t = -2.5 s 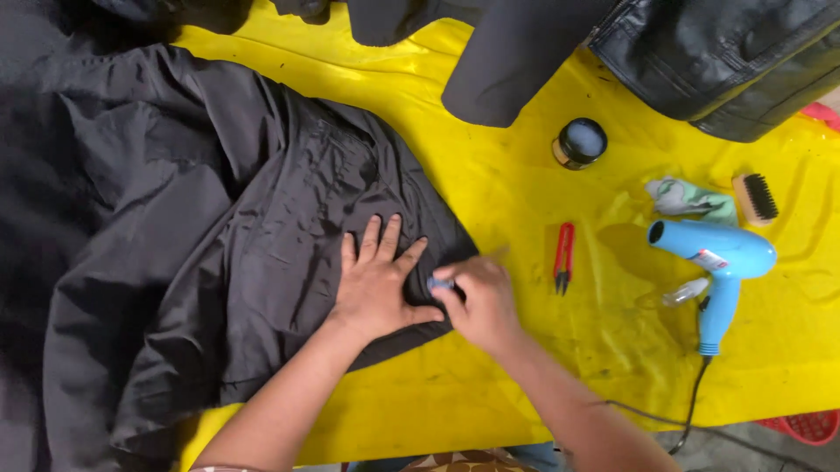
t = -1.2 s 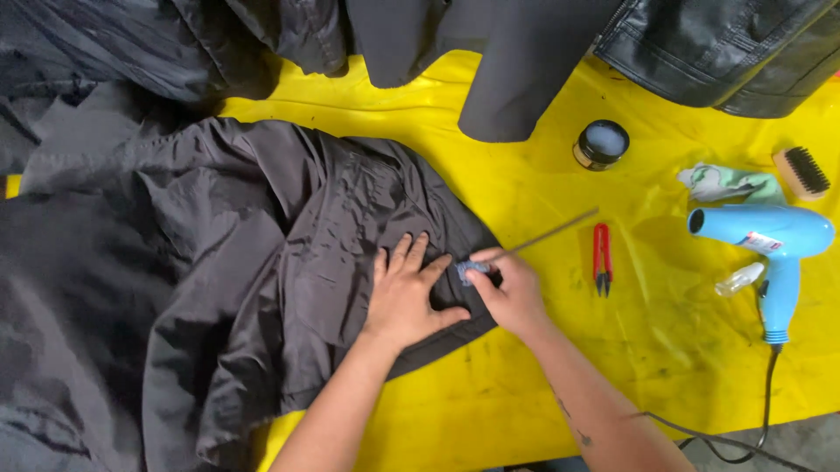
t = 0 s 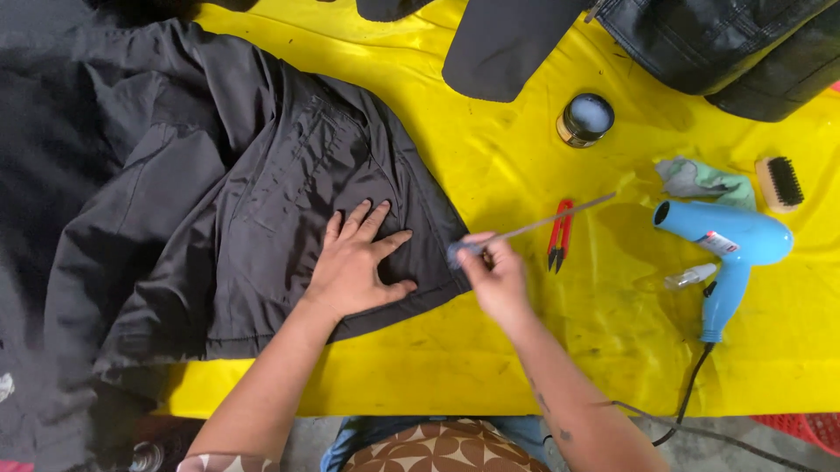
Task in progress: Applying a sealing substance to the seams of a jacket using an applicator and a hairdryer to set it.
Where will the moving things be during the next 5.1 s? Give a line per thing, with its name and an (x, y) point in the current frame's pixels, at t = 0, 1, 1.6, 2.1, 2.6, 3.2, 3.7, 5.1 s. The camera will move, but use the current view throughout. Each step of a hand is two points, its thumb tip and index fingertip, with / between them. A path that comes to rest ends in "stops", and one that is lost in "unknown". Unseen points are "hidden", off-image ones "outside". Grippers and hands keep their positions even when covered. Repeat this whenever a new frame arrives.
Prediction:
cloth-tipped applicator stick: (518, 232) (428, 213) (433, 232) (449, 243) (459, 253) (468, 252) (461, 217) (436, 252)
left hand: (409, 288)/(408, 236) (421, 297)/(401, 221) (418, 297)/(405, 226) (428, 290)/(413, 215) (428, 285)/(403, 202) (426, 267)/(407, 200) (427, 268)/(411, 206) (391, 230)/(401, 214)
right hand: (464, 252)/(465, 242) (402, 236)/(409, 225) (404, 250)/(413, 241) (412, 261)/(422, 248) (419, 273)/(427, 262) (428, 262)/(436, 250) (426, 233)/(436, 222) (402, 263)/(406, 254)

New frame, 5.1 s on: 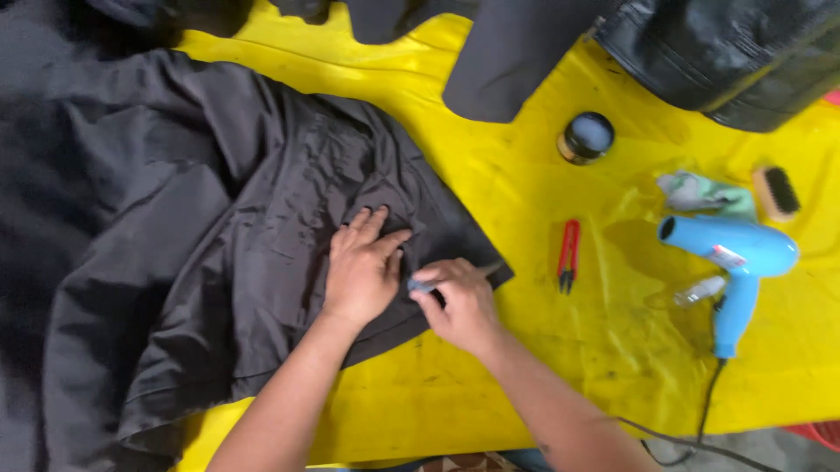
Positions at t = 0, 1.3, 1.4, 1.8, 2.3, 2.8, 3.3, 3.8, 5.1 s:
cloth-tipped applicator stick: (449, 278) (493, 306) stops
blue hair dryer: (740, 254) (734, 267) (640, 264) (548, 261) (584, 223) (570, 212) (632, 264) (591, 279) (594, 273)
left hand: (398, 254)/(407, 236) (416, 278)/(410, 243) (413, 290)/(403, 251) (402, 315)/(388, 274) (515, 254)/(518, 175) (517, 251)/(521, 171) (505, 261)/(479, 170) (438, 335)/(423, 290) (367, 243)/(370, 224)
right hand: (412, 290)/(415, 279) (713, 320)/(694, 302) (622, 328)/(633, 304) (550, 316)/(571, 303) (563, 290)/(588, 288) (622, 297)/(559, 271) (567, 282)/(561, 227) (520, 314)/(555, 236) (511, 301)/(535, 241)

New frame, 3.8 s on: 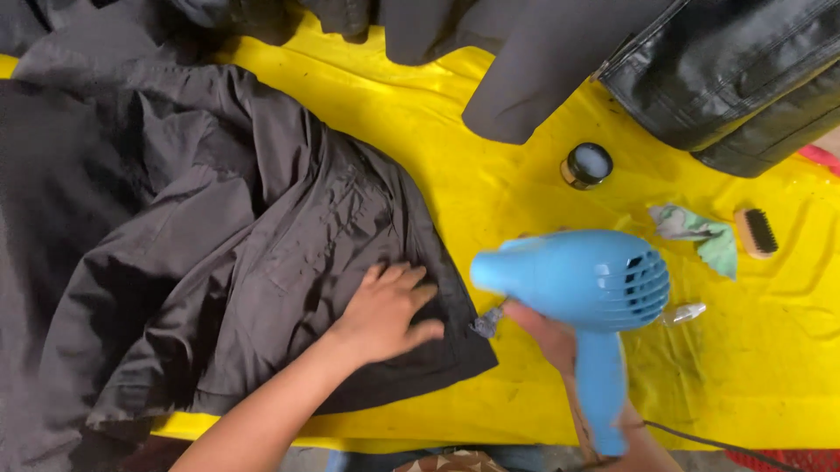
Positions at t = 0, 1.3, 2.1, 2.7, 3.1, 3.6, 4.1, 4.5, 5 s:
blue hair dryer: (588, 287) (590, 284) (637, 349) (629, 340) (642, 302) (586, 249) (552, 244) (565, 229) (584, 278)
left hand: (443, 333)/(431, 292) (386, 242)/(390, 225) (383, 240)/(389, 229) (385, 239)/(391, 228) (392, 240)/(395, 229) (392, 241)/(397, 232) (434, 293)/(432, 276) (437, 296)/(431, 281) (409, 252)/(411, 257)
right hand: (522, 317)/(557, 249) (513, 307)/(539, 253) (566, 372)/(600, 320) (553, 355)/(573, 324) (559, 309)/(577, 293) (520, 272)/(534, 253) (498, 265)/(516, 229) (498, 264)/(510, 233) (578, 306)/(529, 304)

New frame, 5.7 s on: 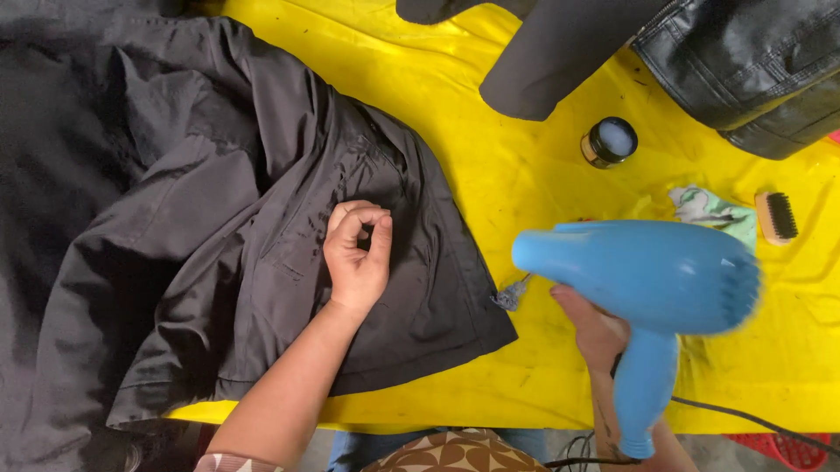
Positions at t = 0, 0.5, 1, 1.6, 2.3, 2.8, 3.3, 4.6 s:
blue hair dryer: (652, 282) (618, 280) (616, 302) (588, 290) (629, 294) (575, 319) (606, 318) (602, 302)
left hand: (384, 212)/(389, 218) (390, 214)/(391, 218) (391, 217)/(392, 222) (365, 214)/(393, 217) (351, 219)/(392, 215) (357, 213)/(394, 219) (456, 303)/(450, 254) (327, 296)/(352, 278)
right hand: (599, 305)/(567, 290) (589, 309)/(548, 313) (590, 330)/(545, 330) (525, 332)/(521, 308) (542, 308)/(568, 279) (506, 349)/(548, 287) (513, 326)/(558, 276) (534, 340)/(533, 308)

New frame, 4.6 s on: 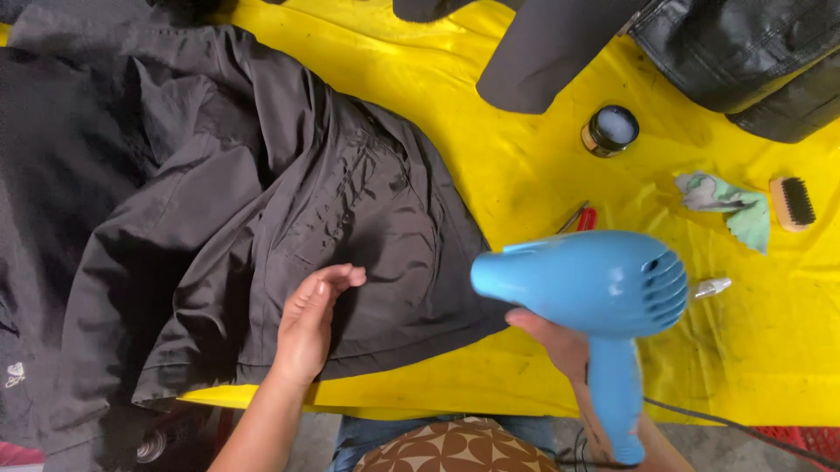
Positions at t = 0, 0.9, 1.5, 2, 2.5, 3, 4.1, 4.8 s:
cloth-tipped applicator stick: (567, 224) (567, 224) (567, 224) (567, 224) (567, 224) (567, 224) (567, 224) (557, 199)
blue hair dryer: (597, 288) (623, 301) (545, 260) (556, 264) (560, 269) (555, 268) (780, 258) (779, 258)
red thread snips: (585, 220) (585, 220) (585, 220) (585, 220) (585, 220) (585, 220) (585, 220) (605, 256)
left hand: (325, 284)/(350, 267) (349, 277)/(363, 271) (508, 311)/(500, 219) (504, 302)/(509, 215) (513, 309)/(516, 225) (511, 303)/(513, 218) (501, 276)/(492, 224) (418, 197)/(426, 191)
right hand: (529, 327)/(529, 296) (546, 341)/(566, 292) (563, 294)/(530, 296) (595, 367)/(565, 327) (596, 369)/(567, 341) (581, 367)/(568, 300) (733, 289)/(788, 282) (521, 242)/(527, 220)

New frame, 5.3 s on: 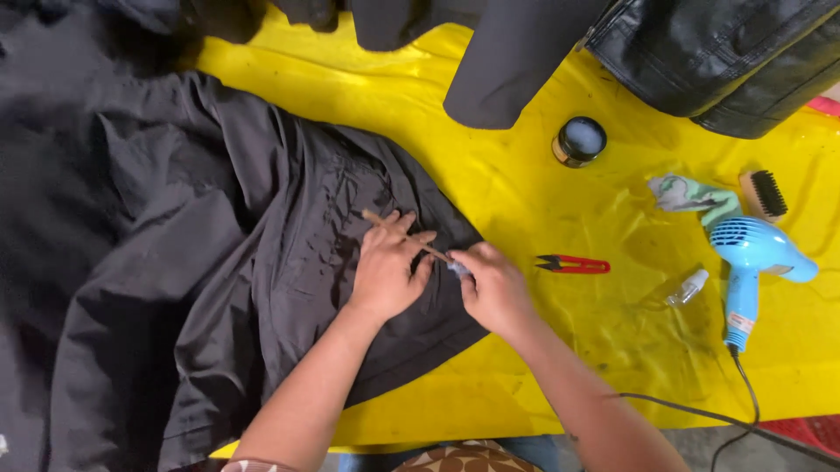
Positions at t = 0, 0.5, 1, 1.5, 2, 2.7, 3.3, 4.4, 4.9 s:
cloth-tipped applicator stick: (420, 244) (513, 309) (507, 281) (479, 255) (471, 249) (465, 235) (472, 251) (507, 304) (516, 304)
left hand: (430, 255)/(432, 236) (448, 269)/(438, 236) (447, 272)/(440, 240) (445, 272)/(440, 239) (443, 272)/(437, 238) (440, 277)/(436, 244) (439, 272)/(436, 242) (436, 268)/(438, 244) (429, 263)/(436, 241)
right hand: (464, 279)/(450, 255) (480, 306)/(474, 296) (474, 284)/(468, 273) (454, 249)/(449, 237) (450, 250)/(447, 238) (443, 243)/(441, 229) (448, 256)/(446, 243) (467, 300)/(466, 287) (467, 295)/(466, 281)

